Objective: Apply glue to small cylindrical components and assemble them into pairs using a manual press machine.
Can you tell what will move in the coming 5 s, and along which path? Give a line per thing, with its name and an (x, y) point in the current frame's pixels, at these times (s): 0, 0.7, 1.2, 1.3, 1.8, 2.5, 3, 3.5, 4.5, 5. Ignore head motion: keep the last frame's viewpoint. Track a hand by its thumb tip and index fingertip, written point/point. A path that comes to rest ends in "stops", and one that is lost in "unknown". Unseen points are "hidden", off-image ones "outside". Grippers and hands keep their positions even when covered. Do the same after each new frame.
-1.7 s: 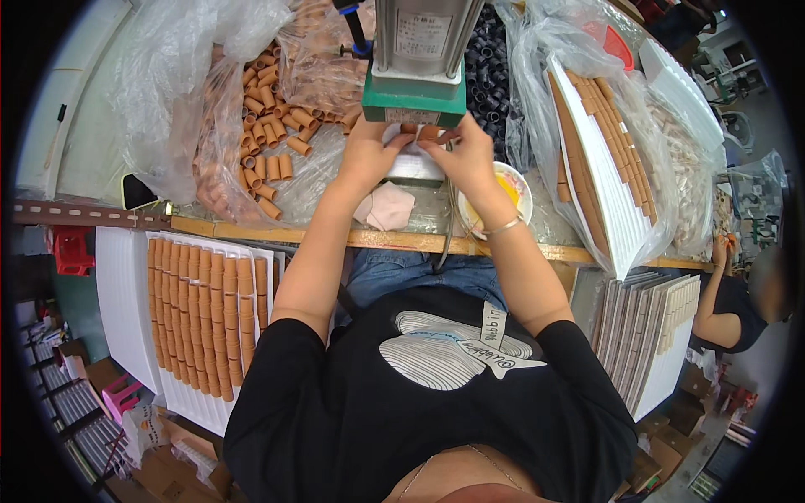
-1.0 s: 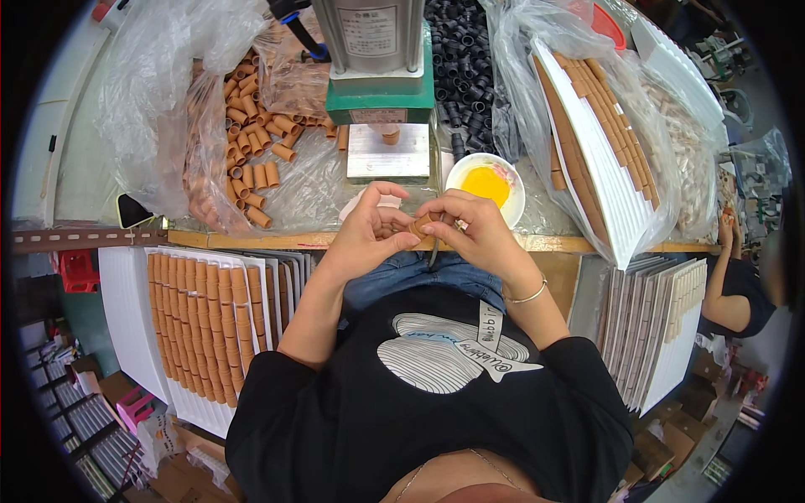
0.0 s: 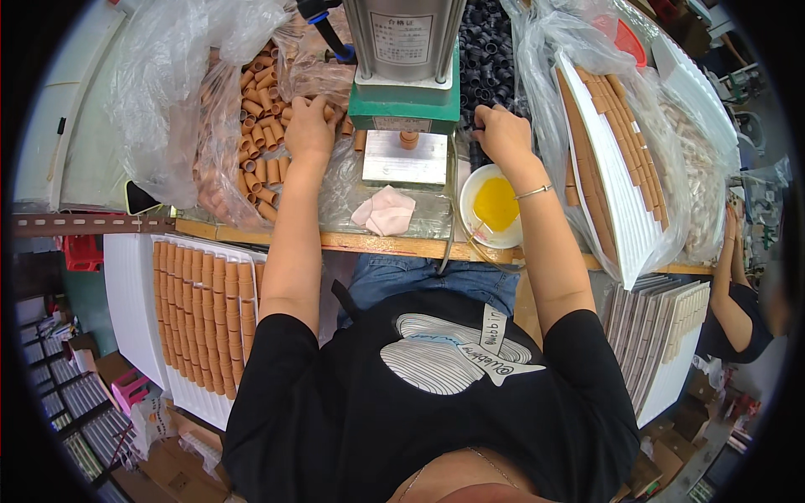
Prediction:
capped brown cylinder: (348, 173) (335, 178) (430, 206) (430, 209) (416, 195) (391, 195) (376, 160) (363, 201) hidden hidden
brown cylindrical tube: hidden (364, 163) (457, 202) (452, 204) (442, 196) (427, 194) (453, 178) (391, 192) hidden hidden
black plastic connector: (478, 132) (499, 207) (479, 200) (475, 200) (457, 194) (450, 195) hidden hidden hidden hidden
short brown cap: hidden hidden hidden hidden (658, 210) (467, 200) (459, 170) (398, 185) hidden hidden
brown cylindrical tube: hidden hidden hidden hidden hidden hidden hidden hidden (270, 166) (291, 171)
left hand: (338, 117)/(325, 109) (360, 179)/(356, 155) (459, 223)/(464, 197) (457, 219)/(461, 193) (445, 205)/(443, 185) (430, 207)/(424, 188) (410, 169)/(389, 145) (395, 207)/(401, 188) (284, 167)/(268, 166) (308, 179)/(291, 166)
right hand: (479, 134)/(483, 125) (502, 211)/(505, 207) (487, 216)/(496, 210) (496, 216)/(506, 207) (650, 212)/(658, 211) (466, 219)/(467, 191) (443, 192)/(448, 175) (430, 192)/(442, 153) (476, 149)/(488, 148) (496, 103)/(504, 100)

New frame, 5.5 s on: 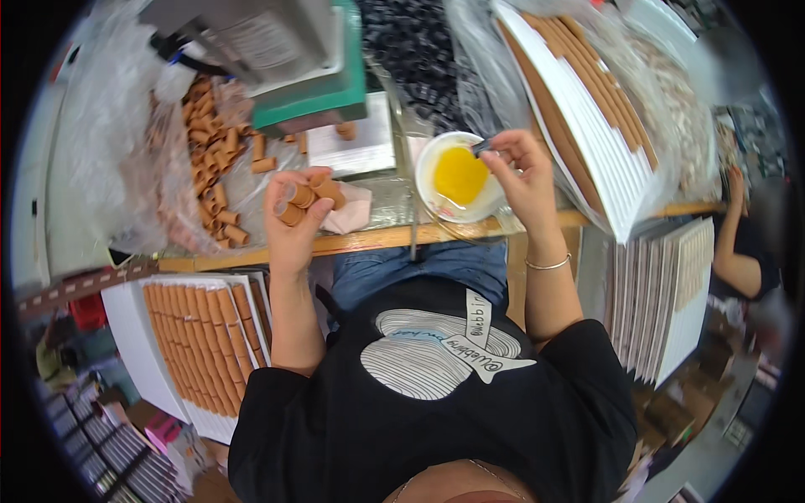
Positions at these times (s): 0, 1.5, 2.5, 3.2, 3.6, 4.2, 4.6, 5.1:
capped brown cylinder: (289, 214) (380, 190) (329, 199) (293, 178) (265, 307) (261, 429) (267, 416) (270, 418)
brown cylindrical tube: (301, 196) (381, 168) (337, 178) (306, 160) (268, 288) (254, 417) (257, 407) (265, 402)
short brown cap: (288, 192) (375, 160) (322, 173) (294, 153) hidden hidden hidden hidden
brown cylindrical tube: (330, 192) (400, 158) (367, 171) (325, 153) (365, 212) (246, 407) (251, 399) (250, 400)
black plastic connector: (479, 148) (418, 170) hidden hidden hidden hidden hidden hidden
short brown cap: hidden (644, 145) (394, 182) (318, 141) hidden hidden hidden hidden
left hand: (331, 200)/(308, 182) (394, 161)/(406, 146) (366, 177)/(339, 169) (326, 166)/(300, 150) (375, 228)/(356, 206) (257, 417)/(242, 414) (265, 413)/(247, 407) (273, 409)/(248, 413)
right hand: (488, 152)/(494, 132) (644, 150)/(639, 146) (388, 198)/(387, 161) (369, 147)/(381, 115) (379, 198)/(388, 190) (364, 241)/(369, 237) (383, 235)/(389, 233) (397, 230)/(403, 227)

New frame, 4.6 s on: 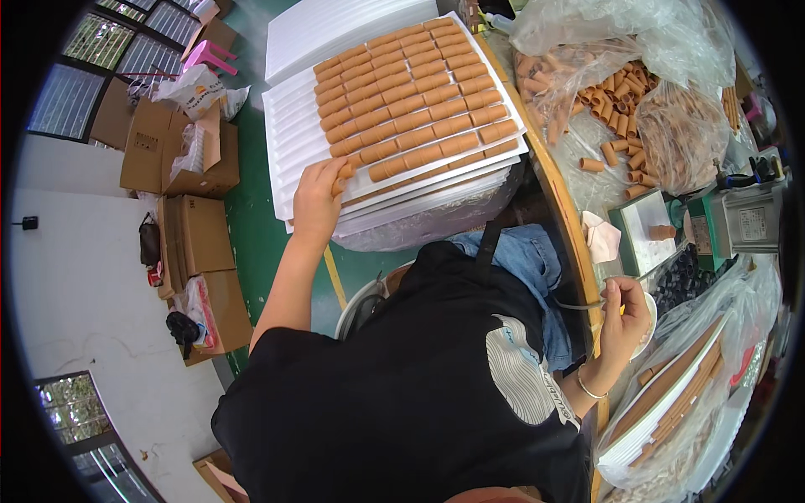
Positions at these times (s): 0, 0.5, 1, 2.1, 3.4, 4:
left hand: (340, 182)/(344, 160) (348, 191)/(337, 161) (339, 194)/(324, 176) (337, 166)/(335, 168) (418, 177)/(420, 161) (609, 293)/(618, 291)
right hand: (612, 283)/(611, 286) (616, 294)/(615, 296) (637, 307)/(635, 308) (675, 286)/(683, 282) (651, 329)/(653, 326) (688, 395)/(688, 389)

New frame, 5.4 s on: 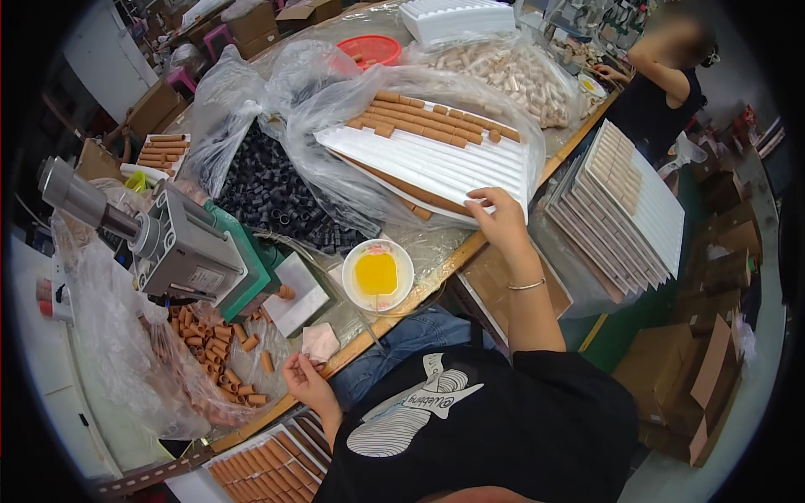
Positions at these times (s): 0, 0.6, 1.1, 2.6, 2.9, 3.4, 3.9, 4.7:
white ridged foam tray: (434, 157) (434, 157) (434, 157) (442, 163) (429, 196) (417, 194) (415, 198) (451, 120)
short brown cap: (478, 204) (396, 65) hidden hidden hidden hidden hidden hidden
left hand: (301, 359)/(300, 356) (297, 370)/(283, 370) (306, 365)/(297, 366) (379, 168)/(380, 170) (353, 174)/(356, 165) (317, 153)/(317, 133) (306, 145)/(314, 119) (319, 46)/(336, 35)
right hand: (475, 201)/(478, 194) (392, 62)/(393, 66) (378, 82)/(389, 82) (541, 184)/(530, 166) (522, 188)/(507, 172) (506, 184)/(489, 185) (515, 178)/(486, 182) (495, 187)/(487, 179)

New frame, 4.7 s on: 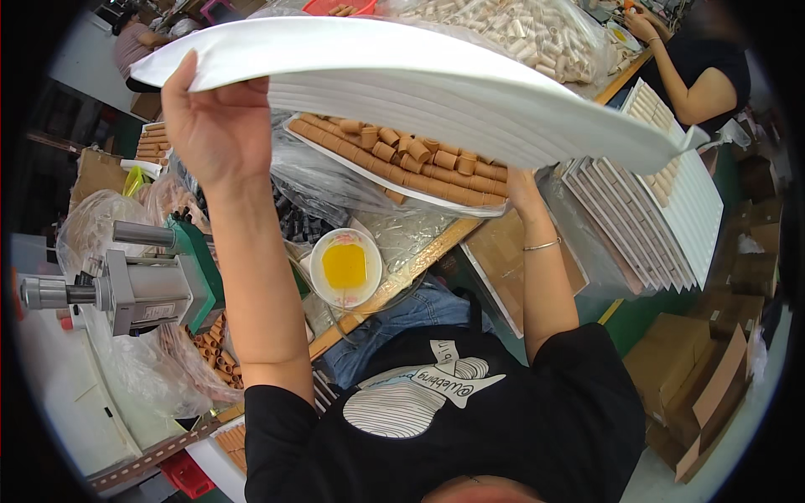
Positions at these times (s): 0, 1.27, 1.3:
white ridged foam tray: (409, 88) (194, 63) (199, 60)
left hand: (182, 63)/(208, 35) (143, 89)/(139, 68) (150, 92)/(146, 75)
right hand: (496, 157)/(489, 146) (486, 108)/(485, 64) (474, 102)/(473, 70)

